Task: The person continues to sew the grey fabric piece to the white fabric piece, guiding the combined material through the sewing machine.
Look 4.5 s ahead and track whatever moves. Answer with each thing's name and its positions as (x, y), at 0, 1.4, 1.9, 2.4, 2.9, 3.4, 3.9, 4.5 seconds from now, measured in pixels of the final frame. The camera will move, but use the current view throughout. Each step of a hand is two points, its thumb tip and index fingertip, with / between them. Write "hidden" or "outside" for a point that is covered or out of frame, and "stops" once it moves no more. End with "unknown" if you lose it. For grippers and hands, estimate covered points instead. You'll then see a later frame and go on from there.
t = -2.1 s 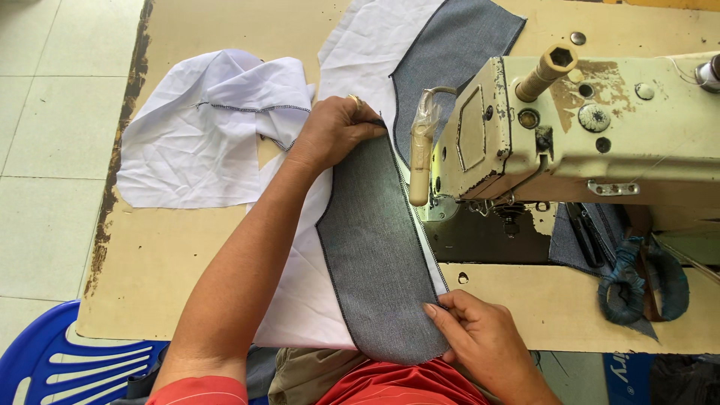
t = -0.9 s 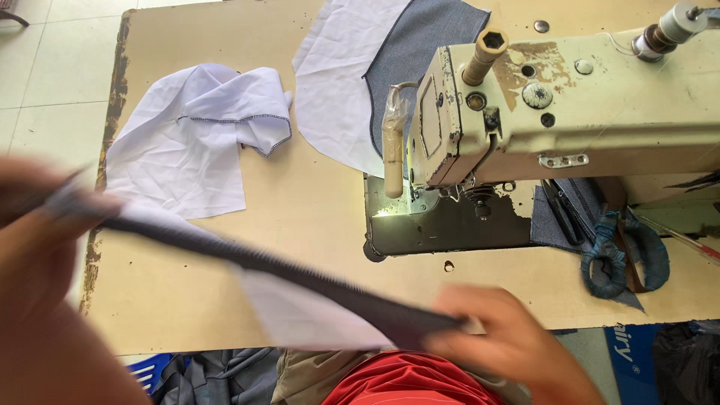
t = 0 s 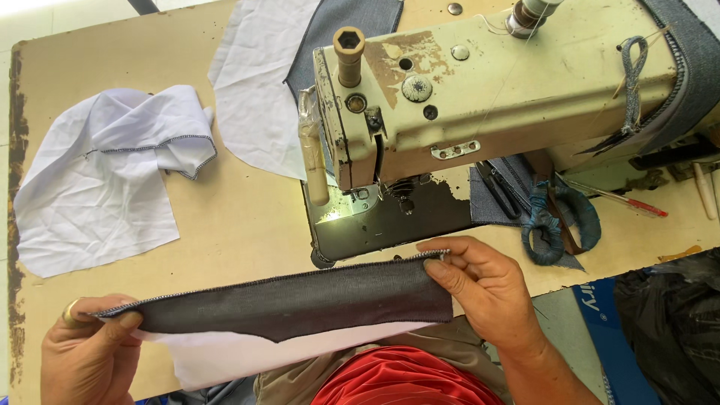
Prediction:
grey and white fabric pocket piece: (287, 321) (351, 298) (245, 304) (282, 293) (289, 297) (289, 295) (291, 298) (288, 292)
left hand: (136, 323)/(121, 315) (207, 286)/(190, 289) (257, 186)/(254, 178) (323, 207)/(319, 201) (358, 216)/(352, 212) (351, 240)/(349, 236) (359, 253)/(361, 234) (370, 269)/(359, 229)
right hand: (434, 271)/(426, 254) (501, 234)/(501, 220) outside (372, 296)/(360, 252) (385, 256)/(361, 251) (381, 250)/(360, 250) (383, 234)/(364, 227) (385, 216)/(356, 210)

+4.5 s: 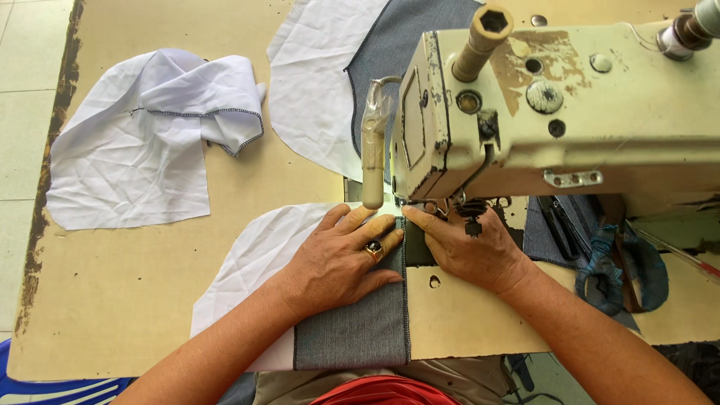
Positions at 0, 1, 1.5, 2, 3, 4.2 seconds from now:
left hand: (407, 283)/(402, 238) (406, 265)/(402, 216) (404, 263)/(400, 215) (409, 266)/(403, 217) (401, 277)/(403, 252) (389, 267)/(404, 230)
right hand: (432, 228)/(402, 217) (422, 220)/(403, 216) (705, 263)/(671, 250) unknown

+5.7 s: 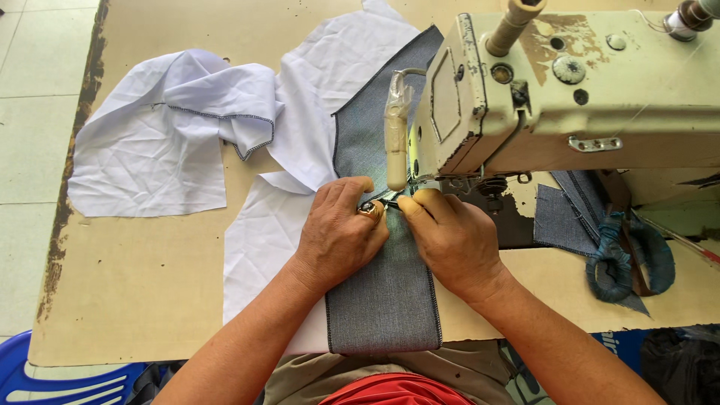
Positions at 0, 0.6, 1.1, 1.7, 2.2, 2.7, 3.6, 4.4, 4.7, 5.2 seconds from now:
grey and white fabric pocket piece: (332, 276) (335, 281) (333, 256) (335, 243) (326, 242) (329, 249) (327, 243) (326, 241) (332, 226) (330, 218)
grey and white fabric pocket piece: (354, 107) (346, 108) (264, 137) (193, 162) stops
black thread snips: (390, 199) (396, 205) (568, 225) (578, 244) stops
right hand: (413, 211)/(408, 207) (409, 214)/(405, 213) (549, 232)/(564, 209) (433, 384)/(429, 350) (426, 388)/(426, 367) (426, 383)/(441, 397) (502, 143)/(470, 140) (433, 137)/(413, 126) (456, 86)/(417, 75) (417, 91)/(419, 59)

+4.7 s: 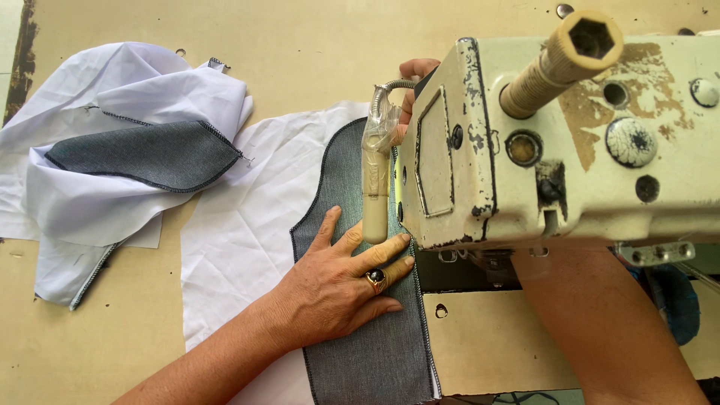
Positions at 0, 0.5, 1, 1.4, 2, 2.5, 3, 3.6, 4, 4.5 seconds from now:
grey and white fabric pocket piece: (304, 247) (303, 237) (296, 222) (301, 229) (303, 230) (302, 228) (303, 228) (299, 238) (299, 233) (300, 223)
left hand: (399, 310)/(411, 265) (393, 287)/(406, 246) (389, 286)/(399, 267) (413, 375)/(416, 365) (422, 371)/(423, 365) (416, 376)/(422, 367) (428, 374)/(421, 370) (416, 372)/(423, 350) (411, 350)/(407, 353) (412, 325)/(392, 337)
right hand: (448, 95)/(402, 76) (401, 96)/(406, 53) (440, 252)/(433, 241) (460, 376)/(434, 364) (458, 377)/(436, 371) (460, 381)/(435, 376) (440, 379)/(439, 364) (430, 390)/(429, 380) (446, 258)/(417, 245) (439, 268)/(415, 258)

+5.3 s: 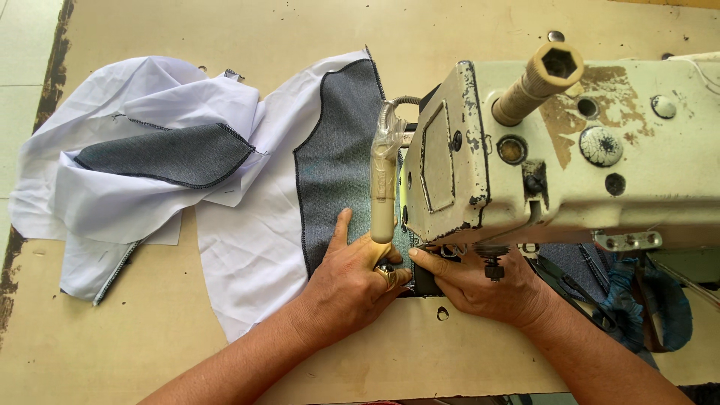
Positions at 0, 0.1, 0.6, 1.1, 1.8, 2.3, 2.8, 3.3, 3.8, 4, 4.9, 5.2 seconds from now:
grey and white fabric pocket piece: (302, 197) (301, 194) (300, 180) (299, 184) (301, 169) (300, 159) (292, 156) (295, 183) (307, 172) (334, 92) (338, 97) (338, 97)
grey and white fabric pocket piece: (148, 182) (148, 182) (148, 182) (148, 182) (148, 182) (148, 182) (148, 182) (150, 184) outside outside outside outside
left hand: (406, 285)/(398, 286) (405, 281)/(402, 280) (407, 267)/(407, 257) (410, 259)/(407, 257) (379, 295)/(378, 295) (389, 259)/(380, 257) (386, 246)/(375, 245) (164, 166)/(167, 162) unknown
right hand: (441, 270)/(417, 258) (444, 270)/(418, 255) (432, 262)/(415, 247) (419, 288)/(421, 279) (426, 291)/(421, 278) (423, 263)/(412, 238) (424, 264)/(416, 240) (425, 265)/(417, 245) (294, 319)/(278, 302) (270, 195)/(258, 155) outside outside/(404, 393)

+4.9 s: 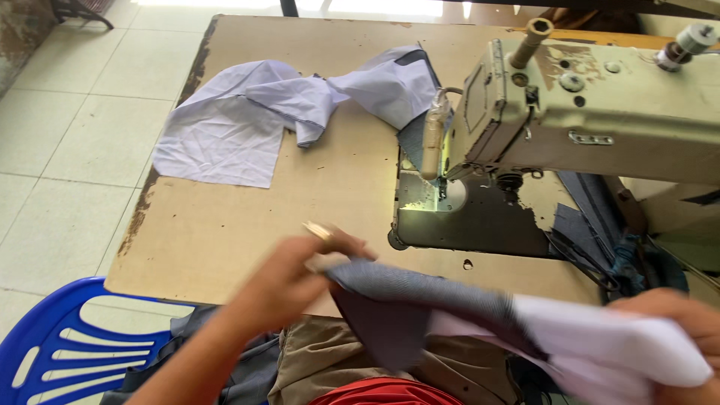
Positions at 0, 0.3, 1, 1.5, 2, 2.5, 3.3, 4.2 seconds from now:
grey and white fabric pocket piece: (495, 321) (295, 279) (313, 252) (379, 276) (389, 274) (398, 268) (405, 270) (399, 253)
left hand: (335, 281)/(359, 268) (462, 322)/(426, 319) (352, 173)/(350, 157) (438, 228)/(432, 224) (436, 299)/(442, 250) (437, 276)/(442, 222) (442, 266)/(442, 209) (450, 236)/(449, 209)
right hand: (623, 366)/(599, 331) (444, 350)/(441, 258) (414, 337)/(416, 332) (436, 297)/(445, 257) (446, 268)/(444, 229) (450, 256)/(450, 219) (459, 250)/(457, 220) (457, 242)/(452, 223)

